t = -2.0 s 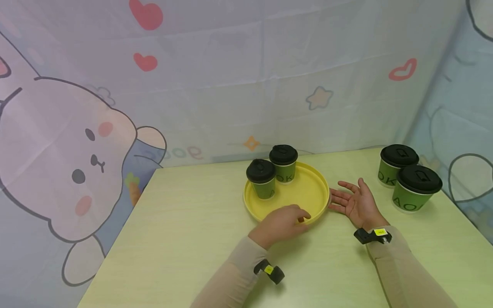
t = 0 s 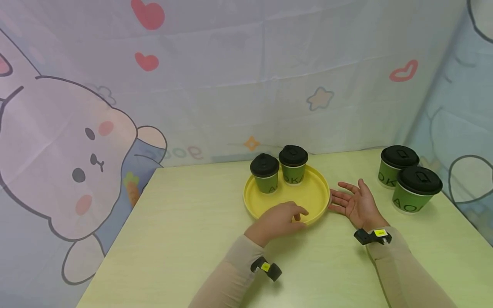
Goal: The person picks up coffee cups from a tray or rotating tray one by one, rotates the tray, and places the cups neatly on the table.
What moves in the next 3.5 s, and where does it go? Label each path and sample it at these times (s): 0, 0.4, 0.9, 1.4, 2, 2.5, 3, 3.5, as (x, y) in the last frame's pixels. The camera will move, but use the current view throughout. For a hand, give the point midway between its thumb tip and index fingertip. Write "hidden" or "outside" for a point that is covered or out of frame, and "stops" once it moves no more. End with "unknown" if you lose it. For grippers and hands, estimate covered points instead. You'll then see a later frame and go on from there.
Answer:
left hand: (301, 217) (302, 220) (295, 222) (287, 223) (275, 202) (242, 180) (243, 183) (244, 184)

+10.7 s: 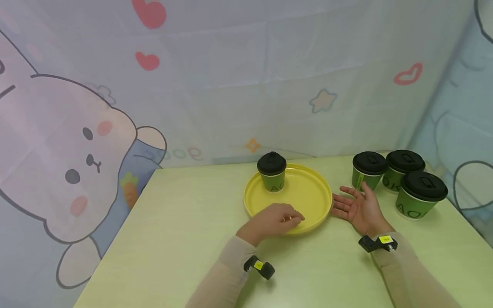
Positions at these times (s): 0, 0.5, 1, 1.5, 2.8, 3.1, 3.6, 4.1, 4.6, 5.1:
green coffee cup with black lid: (273, 172) (273, 172) (275, 171) (278, 170) (283, 169) (285, 169) (287, 169) stops
left hand: (297, 216) (300, 224) (294, 225) (286, 224) (297, 224) (292, 225) (287, 225) (285, 223) (301, 217) (300, 227)

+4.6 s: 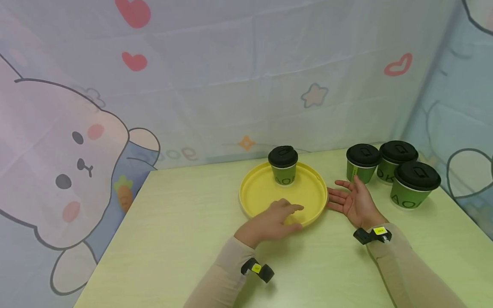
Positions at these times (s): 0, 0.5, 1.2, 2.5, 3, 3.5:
green coffee cup with black lid: (283, 165) (283, 165) (289, 167) (294, 169) stops
left hand: (297, 213) (297, 223) (285, 224) (241, 178) (239, 186) (240, 186)

